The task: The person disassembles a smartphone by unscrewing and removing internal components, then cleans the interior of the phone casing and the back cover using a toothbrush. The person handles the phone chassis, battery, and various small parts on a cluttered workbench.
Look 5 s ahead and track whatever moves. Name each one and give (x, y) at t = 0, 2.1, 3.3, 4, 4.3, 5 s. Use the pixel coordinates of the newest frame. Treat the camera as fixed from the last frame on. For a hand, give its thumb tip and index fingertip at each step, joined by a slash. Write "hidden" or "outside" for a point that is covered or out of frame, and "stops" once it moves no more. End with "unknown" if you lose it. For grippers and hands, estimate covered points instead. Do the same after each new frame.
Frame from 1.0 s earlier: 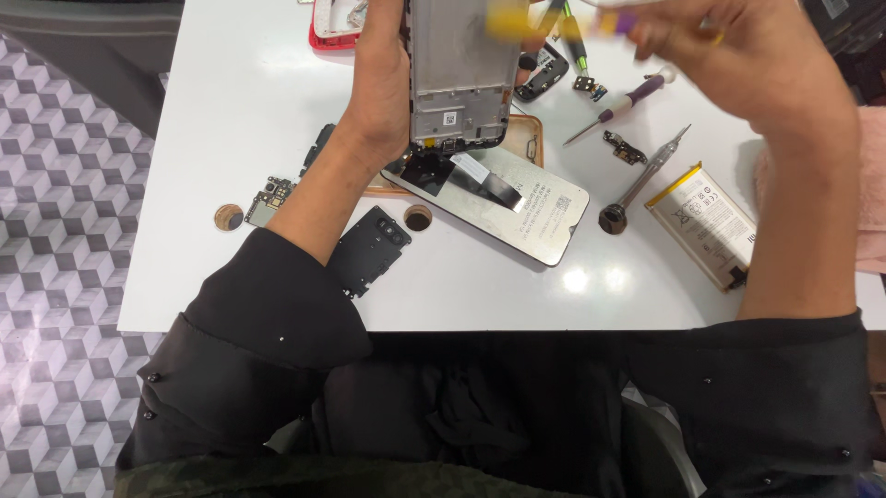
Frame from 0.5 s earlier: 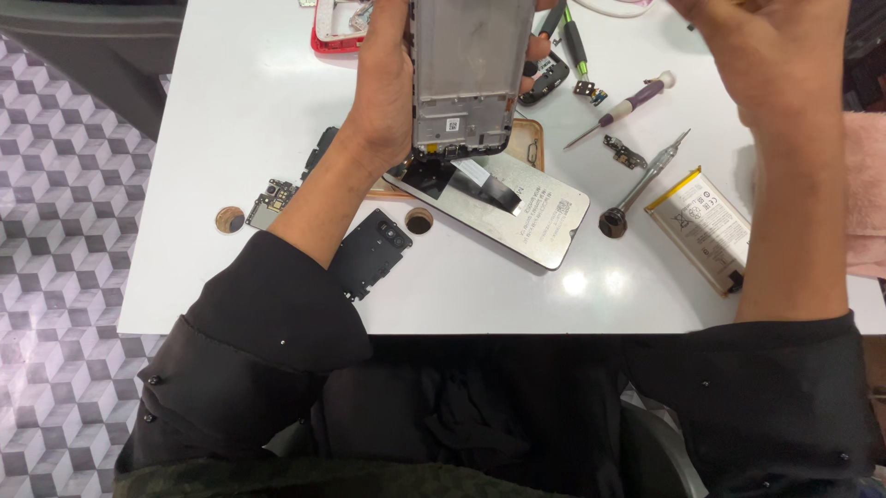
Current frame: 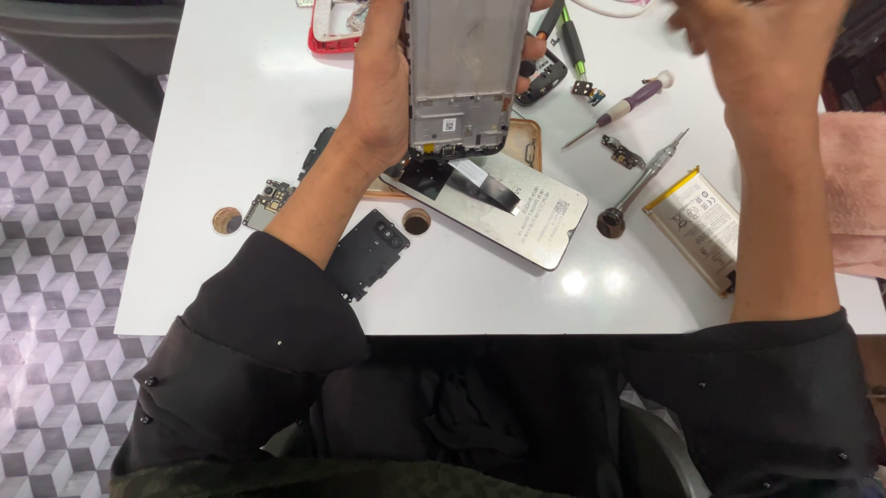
gray phone chassis frame: (464, 53) (451, 51) (432, 51) (424, 42) (426, 41) (453, 49)
yellow and purple toothbrush: hidden hidden hidden (566, 62) (585, 43) (597, 83)

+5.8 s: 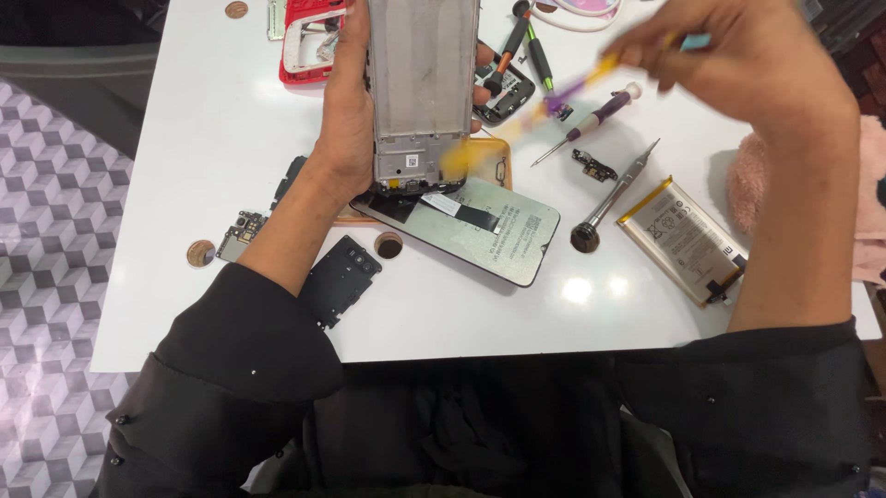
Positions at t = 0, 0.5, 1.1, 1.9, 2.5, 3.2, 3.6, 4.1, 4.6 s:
gray phone chassis frame: (422, 80) (423, 83) (419, 60) (423, 71) stops
yellow and purple toothbrush: (568, 94) (569, 81) (555, 109) (542, 91) (539, 72) (521, 72) (509, 114) (508, 71) (528, 118)
left hand: (354, 7)/(470, 26) (361, 19)/(474, 27) (349, 3)/(466, 8) stops
right hand: (624, 55)/(614, 42) (634, 41)/(625, 28) (616, 67)/(596, 54) (603, 50)/(589, 39) (589, 38)/(575, 25) (577, 40)/(561, 31) (559, 56)/(543, 48) (565, 25)/(556, 19) (578, 87)/(569, 69)

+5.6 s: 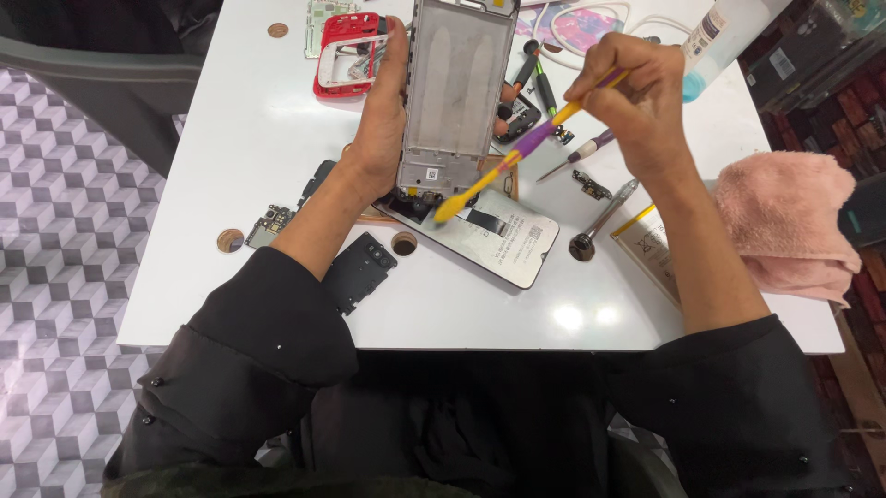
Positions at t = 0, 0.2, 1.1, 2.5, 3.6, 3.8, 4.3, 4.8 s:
yellow and purple toothbrush: (534, 137) (523, 139) (519, 119) (536, 98) (537, 129) (528, 100) (520, 107) (532, 90)
right hand: (588, 90)/(580, 90) (576, 99)/(571, 98) (580, 92)/(578, 90) (604, 78)/(599, 79) (596, 81)/(587, 83) (597, 78)/(591, 77) (581, 78)/(581, 77) (593, 67)/(599, 63)

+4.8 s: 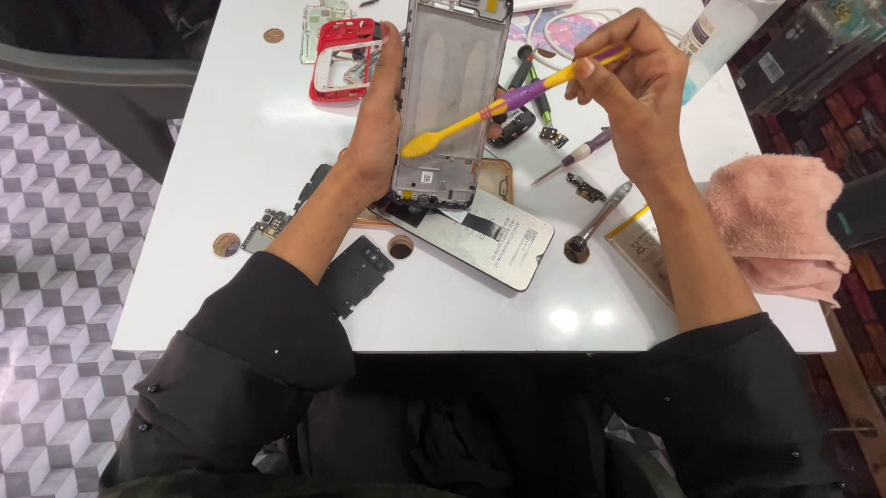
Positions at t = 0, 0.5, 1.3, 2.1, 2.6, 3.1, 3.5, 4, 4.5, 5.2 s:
gray phone chassis frame: (448, 97) (451, 101) (448, 99) (393, 67) (409, 67) (422, 66) (423, 68) (428, 77) (429, 68) (437, 74)
yellow and purple toothbrush: (525, 94) (534, 106) (531, 134) (558, 79) (511, 128) (541, 128) (553, 103) (526, 123) (520, 125) (517, 27)
left hand: (386, 32)/(487, 54) (389, 39)/(492, 57) (387, 40)/(489, 49) (365, 35)/(359, 9) (384, 22)/(411, 27) (380, 26)/(420, 24) (381, 25)/(421, 21) (371, 26)/(429, 32) (371, 28)/(422, 43) (371, 29)/(410, 65)
right hand: (584, 72)/(589, 67) (586, 79)/(598, 76) (587, 79)/(592, 79) (627, 42)/(626, 45) (556, 113)/(545, 94) (587, 102)/(572, 86) (603, 81)/(587, 75) (569, 95)/(558, 80) (562, 111)/(553, 93) (559, 55)/(557, 33)

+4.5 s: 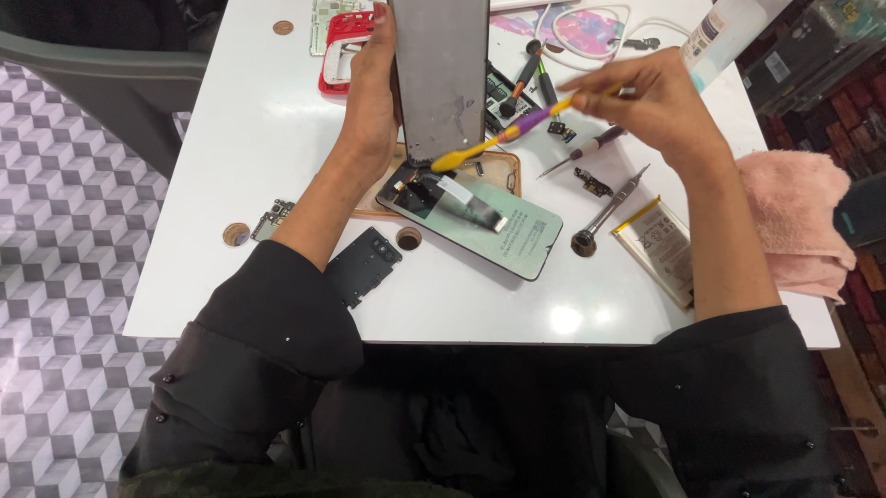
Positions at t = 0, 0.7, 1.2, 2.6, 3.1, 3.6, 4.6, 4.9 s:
gray phone chassis frame: (442, 62) (454, 68) (460, 55) (399, 20) (412, 20) (529, 71) (604, 116) (608, 116)
yellow and purple toothbrush: (532, 120) (531, 20) (553, 21) (548, 53) outside (610, 15) (591, 26) (605, 15)
left hand: (384, 20)/(434, 36) (384, 22)/(421, 59) (391, 20)/outside outside outside (450, 57)/(446, 36) (455, 193)/(432, 154) (446, 157)/(399, 142)
right hand: (574, 106)/(565, 88) (574, 49)/(571, 27) (582, 50)/(569, 52) (593, 61)/(588, 52) (691, 3)/(664, 32) (550, 109)/(589, 89) (610, 82)/(633, 88) (612, 50)/(634, 75)

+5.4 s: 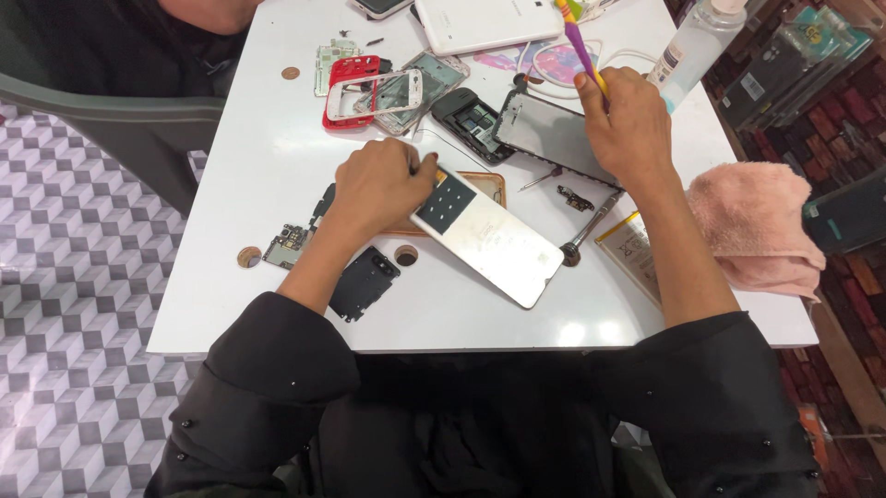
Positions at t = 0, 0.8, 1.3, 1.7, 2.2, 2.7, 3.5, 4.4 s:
yellow and purple toothbrush: (576, 39) (592, 33) (526, 97) (496, 140) (506, 132) (537, 87) (550, 95) (549, 63)
silver-backed phone display panel: (482, 237) (493, 149) (449, 103) (452, 99) (458, 93) (420, 63) (425, 61) (429, 64)
left hand: (433, 162)/(410, 185) (425, 124)/(433, 122) (395, 117)/(400, 94) (404, 124)/(407, 92) (410, 124)/(410, 93) (378, 102)/(378, 70) stops
right hand: (580, 75)/(603, 105) (602, 67)/(586, 64) (548, 113)/(545, 108) (522, 154)/(521, 132) (531, 148)/(527, 124) (551, 119)/(550, 101) (568, 102)/(566, 84) (557, 85)/(554, 71)

